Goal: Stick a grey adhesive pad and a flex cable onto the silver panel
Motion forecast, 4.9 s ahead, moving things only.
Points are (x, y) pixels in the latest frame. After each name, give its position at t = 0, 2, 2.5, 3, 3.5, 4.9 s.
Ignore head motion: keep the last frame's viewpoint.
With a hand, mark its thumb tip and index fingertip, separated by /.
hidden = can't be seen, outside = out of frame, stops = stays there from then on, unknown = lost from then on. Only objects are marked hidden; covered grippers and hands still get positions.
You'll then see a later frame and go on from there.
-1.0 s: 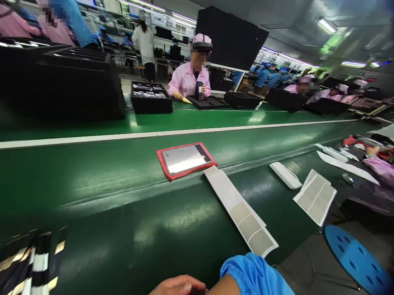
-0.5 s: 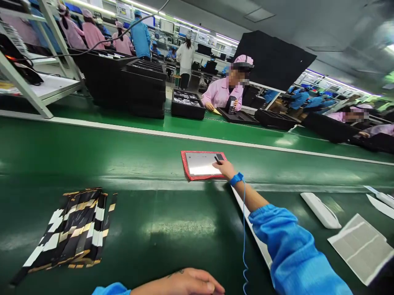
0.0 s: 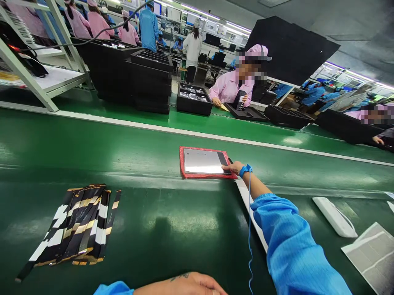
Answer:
silver panel on red bubble wrap: (206, 162) (198, 218) stops
black tweezers: hidden (333, 256) (317, 247) (309, 241) (306, 241) (354, 293)
grey adhesive pad: (269, 239) (269, 239) (269, 239) (269, 239) (269, 239) (263, 253)
left hand: outside (293, 278)/(285, 260) (297, 284)/(286, 248) (297, 282)/(286, 248) (297, 283)/(287, 248) (249, 219)/(250, 218)
right hand: (222, 161)/(224, 164) (335, 253)/(319, 253) (310, 241)/(299, 239) (304, 238)/(300, 239) (301, 237)/(298, 239) (328, 279)/(325, 272)

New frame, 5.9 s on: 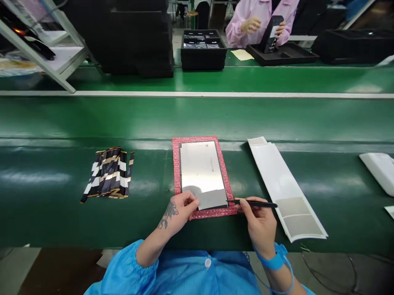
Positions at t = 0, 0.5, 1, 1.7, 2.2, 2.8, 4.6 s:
black tweezers: (252, 203) (252, 206) (251, 206) (251, 206) (251, 205) (251, 206) (234, 195)
left hand: (200, 200)/(195, 207) (202, 200)/(199, 208) (202, 200)/(198, 209) (200, 201)/(198, 208) (199, 202)/(198, 209) (198, 202)/(194, 207) (225, 228)/(216, 196)
right hand: (241, 199)/(244, 199) (243, 202)/(242, 203) (242, 202)/(241, 203) (241, 202)/(242, 203) (240, 201)/(242, 202) (240, 202)/(242, 203) (229, 190)/(226, 193)

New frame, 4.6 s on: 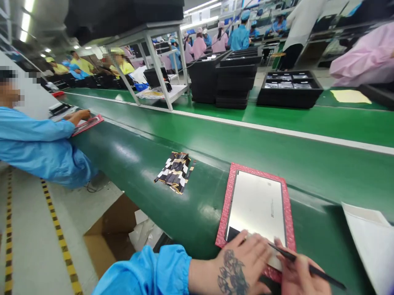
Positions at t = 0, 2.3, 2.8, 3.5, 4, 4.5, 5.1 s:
black tweezers: (305, 265) (299, 271) (262, 237) (255, 230) (254, 232) stops
black flex cable: hidden (212, 182) (261, 206) (259, 208) (257, 210) stops
left hand: outside/(270, 250) (206, 196)/(201, 200) (250, 224)/(242, 231) (231, 237)/(241, 238) stops
right hand: (297, 252)/(289, 255) (279, 252)/(272, 245) (244, 231)/(247, 239) (244, 225)/(244, 230) (244, 227)/(241, 230) stops

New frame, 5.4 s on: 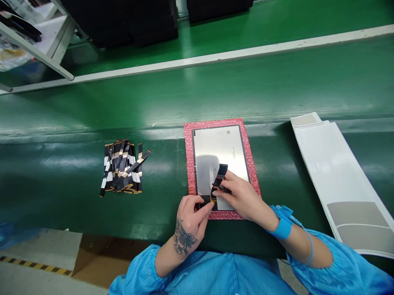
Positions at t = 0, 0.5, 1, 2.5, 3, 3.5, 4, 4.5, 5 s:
black tweezers: (225, 189) (224, 189) (236, 172) hidden (249, 196) (281, 193) outside outside outside
black flex cable: (219, 179) (218, 179) (215, 172) (153, 87) stops
long white backing sheet with grey pads: (339, 181) (339, 181) (339, 181) (339, 181) (339, 181) (339, 181) (339, 181) (331, 185) (320, 177)
left hand: (205, 208)/(214, 203) (211, 213)/(214, 201) (211, 212)/(214, 198) (188, 28)/(187, 32) unknown
right hand: (215, 190)/(214, 195) (214, 190)/(212, 193) (229, 171)/(234, 168) unknown

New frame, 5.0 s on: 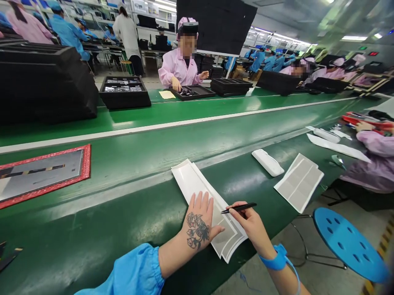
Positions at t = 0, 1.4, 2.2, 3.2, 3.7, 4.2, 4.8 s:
black tweezers: (239, 208) (231, 198) (233, 201) (246, 215) (242, 211) (241, 211) (263, 219)
right hand: (230, 208)/(231, 208) (223, 199)/(226, 200) (225, 202)/(229, 204) (236, 216)/(238, 217) (233, 212)/(236, 213) (232, 211)/(234, 213) (252, 220)/(253, 223)

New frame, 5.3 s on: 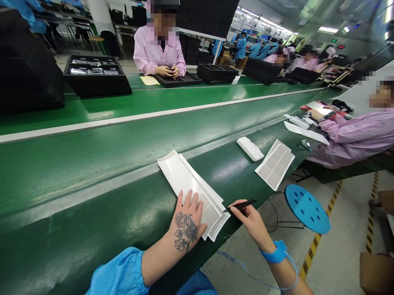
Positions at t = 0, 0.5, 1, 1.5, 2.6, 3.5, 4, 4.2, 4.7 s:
black tweezers: (241, 205) (242, 205) (236, 202) (231, 197) (241, 206) (235, 199) (232, 198) (230, 195) (229, 194)
left hand: (208, 223)/(203, 205) (211, 232)/(214, 226) (211, 237)/(218, 223) (210, 236)/(218, 223) (212, 235)/(218, 223) stops
right hand: (232, 206)/(232, 206) (231, 206)/(232, 207) (228, 203)/(230, 204) (223, 198)/(225, 199) (233, 207)/(233, 207) (227, 201)/(227, 200) (223, 199)/(225, 199) (222, 197)/(224, 197) (221, 195)/(224, 196)

